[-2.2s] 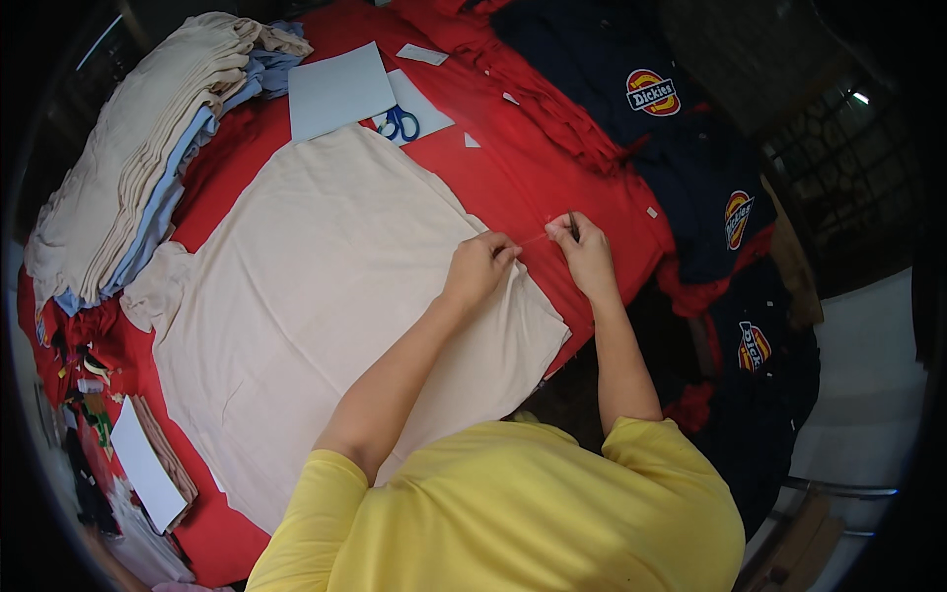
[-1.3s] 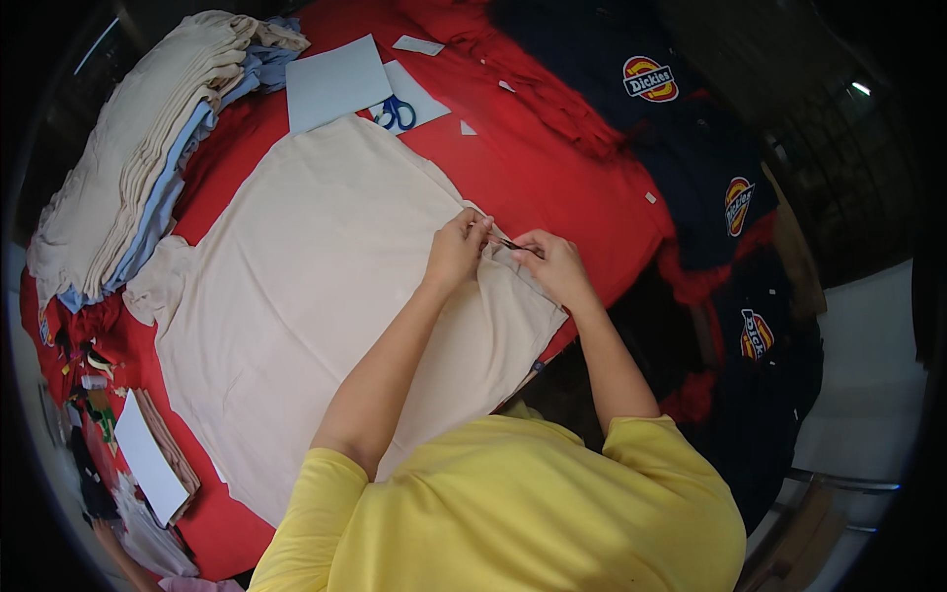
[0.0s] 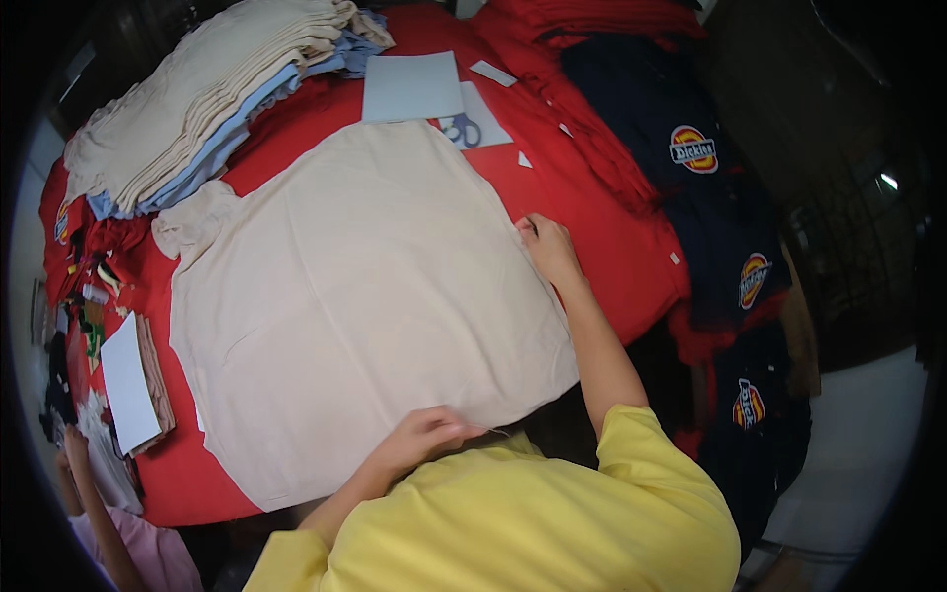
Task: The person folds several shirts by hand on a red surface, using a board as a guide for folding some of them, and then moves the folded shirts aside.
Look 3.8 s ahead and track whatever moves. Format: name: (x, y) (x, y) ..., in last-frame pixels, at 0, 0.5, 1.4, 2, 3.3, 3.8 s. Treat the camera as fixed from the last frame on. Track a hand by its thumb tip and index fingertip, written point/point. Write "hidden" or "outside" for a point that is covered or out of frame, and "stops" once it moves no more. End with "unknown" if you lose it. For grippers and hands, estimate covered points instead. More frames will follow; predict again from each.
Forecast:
cream shirt: (363, 311) (351, 307) (317, 314) (308, 317) (268, 353) (324, 362)
black thread snips: (531, 225) (487, 108) (472, 123) stops
cardboard folding board: (411, 86) (411, 86) (402, 85) (411, 57) (349, 227) (264, 340)
left hand: (461, 428)/(468, 433) (234, 489)/(232, 488) (208, 424)/(198, 415) (170, 313)/(167, 308) (211, 429)/(201, 430) (223, 446)/(213, 445)
right hand: (522, 228)/(525, 224) (490, 117)/(499, 104) (413, 116)/(416, 86) (452, 67)/(455, 57) (417, 223)/(407, 206) (284, 286)/(280, 278)

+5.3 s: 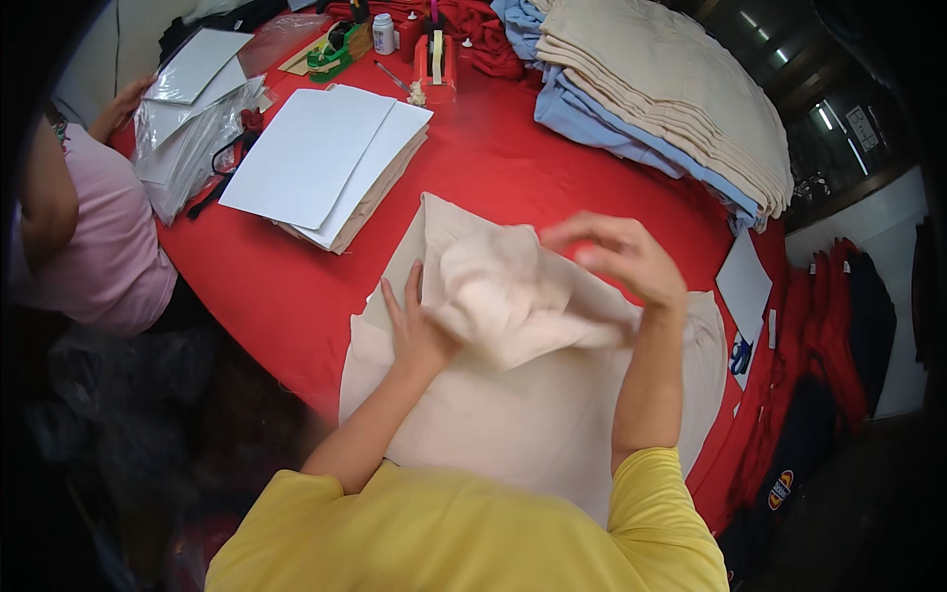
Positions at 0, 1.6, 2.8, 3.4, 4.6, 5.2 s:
cream shirt: (518, 363) (555, 407) (577, 408) (566, 409) (537, 401) (535, 404)
left hand: (475, 325)/(459, 277) (415, 300)/(440, 288) (408, 295)/(426, 276) (406, 295)/(425, 272) (427, 307)/(432, 287) (431, 236)/(434, 272)
right hand: (562, 249)/(541, 227) (710, 379)/(713, 365) (685, 451)/(688, 442) (686, 456)/(691, 447) (493, 503)/(493, 506) (457, 461)/(467, 469)

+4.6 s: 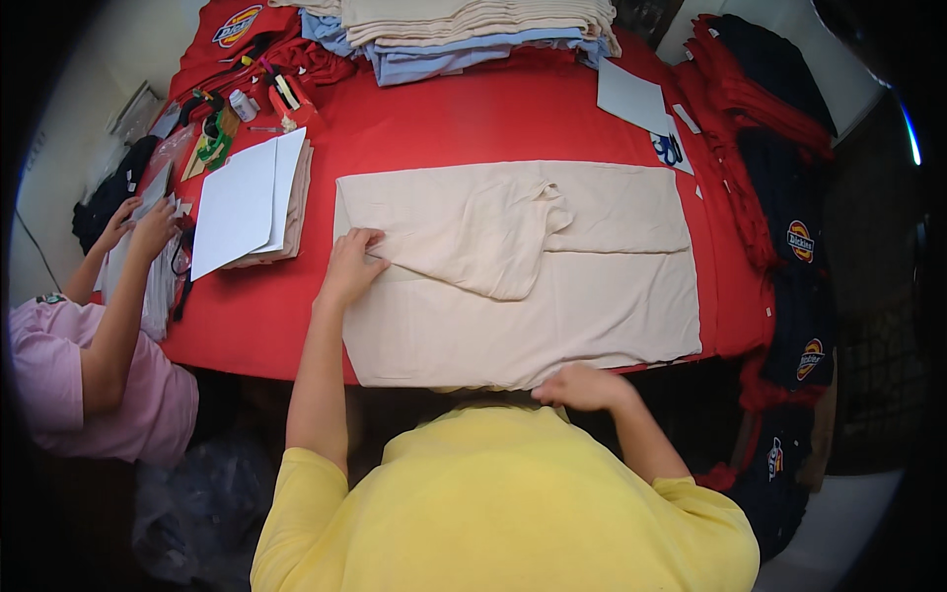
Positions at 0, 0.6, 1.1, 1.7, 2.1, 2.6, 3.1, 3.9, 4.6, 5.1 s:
cream shirt: (511, 274) (503, 269) (514, 229) (539, 224) (524, 222) (479, 228) (504, 206) (518, 228) (478, 212) (482, 217)
left hand: (383, 259)/(379, 243) (352, 202)/(376, 234) (383, 233)/(361, 225) (356, 208)/(348, 206) (354, 211)/(343, 212) (370, 210)/(362, 201) (364, 229)/(367, 212) (412, 205)/(417, 198) (527, 205)/(521, 186) (558, 250)/(554, 222)
right hand: (538, 385)/(545, 393) (466, 344)/(489, 359) (629, 317)/(630, 306) (666, 179)/(674, 186) (640, 218)/(644, 196) (434, 96)/(416, 86) (596, 181)/(575, 167) (670, 238)/(689, 233) (532, 249)/(531, 226) (611, 213)/(614, 211)

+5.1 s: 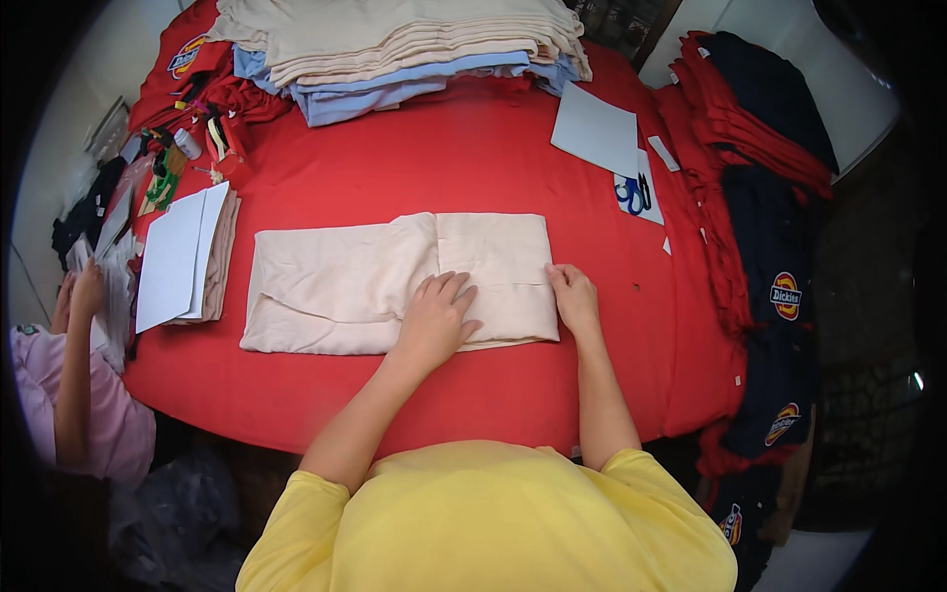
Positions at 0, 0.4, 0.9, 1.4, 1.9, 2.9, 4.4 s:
cream shirt: (397, 281) (396, 275) (388, 278) (383, 285) (384, 285) (389, 281) (308, 290)
left hand: (475, 322)/(473, 290) (421, 294)/(424, 269) (422, 301)/(425, 283) (395, 280)/(390, 255) (473, 298)/(485, 278) (497, 251)/(504, 245) (257, 281)/(244, 288)
right hand: (550, 271)/(556, 267) (452, 315)/(474, 270) (458, 283)/(468, 248) (414, 280)/(420, 260) (533, 279)/(534, 267) (503, 279)/(495, 267) (368, 281)/(371, 275)

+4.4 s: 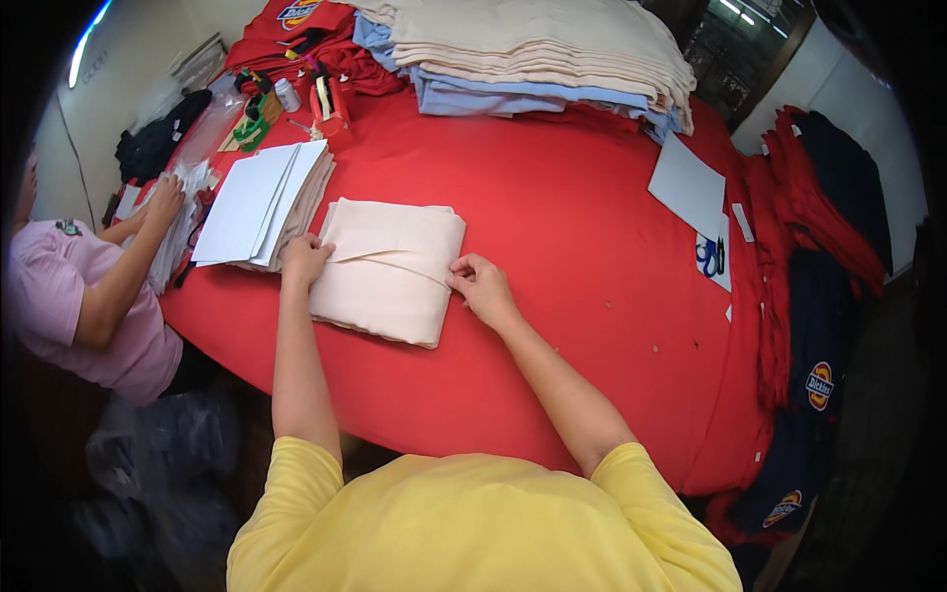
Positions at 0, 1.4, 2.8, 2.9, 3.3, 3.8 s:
cream shirt: (385, 271) (469, 289) (518, 315) stops
left hand: (332, 248)/(317, 251) (398, 289)/(385, 308) (448, 367)/(437, 373) (450, 369)/(439, 374) (447, 363)/(435, 366) (446, 366)/(428, 356)
right hand: (450, 278)/(454, 272) (453, 313)/(450, 301) (526, 371)/(540, 383) (540, 373)/(554, 383) (556, 378)/(566, 386) (561, 381)/(576, 378)

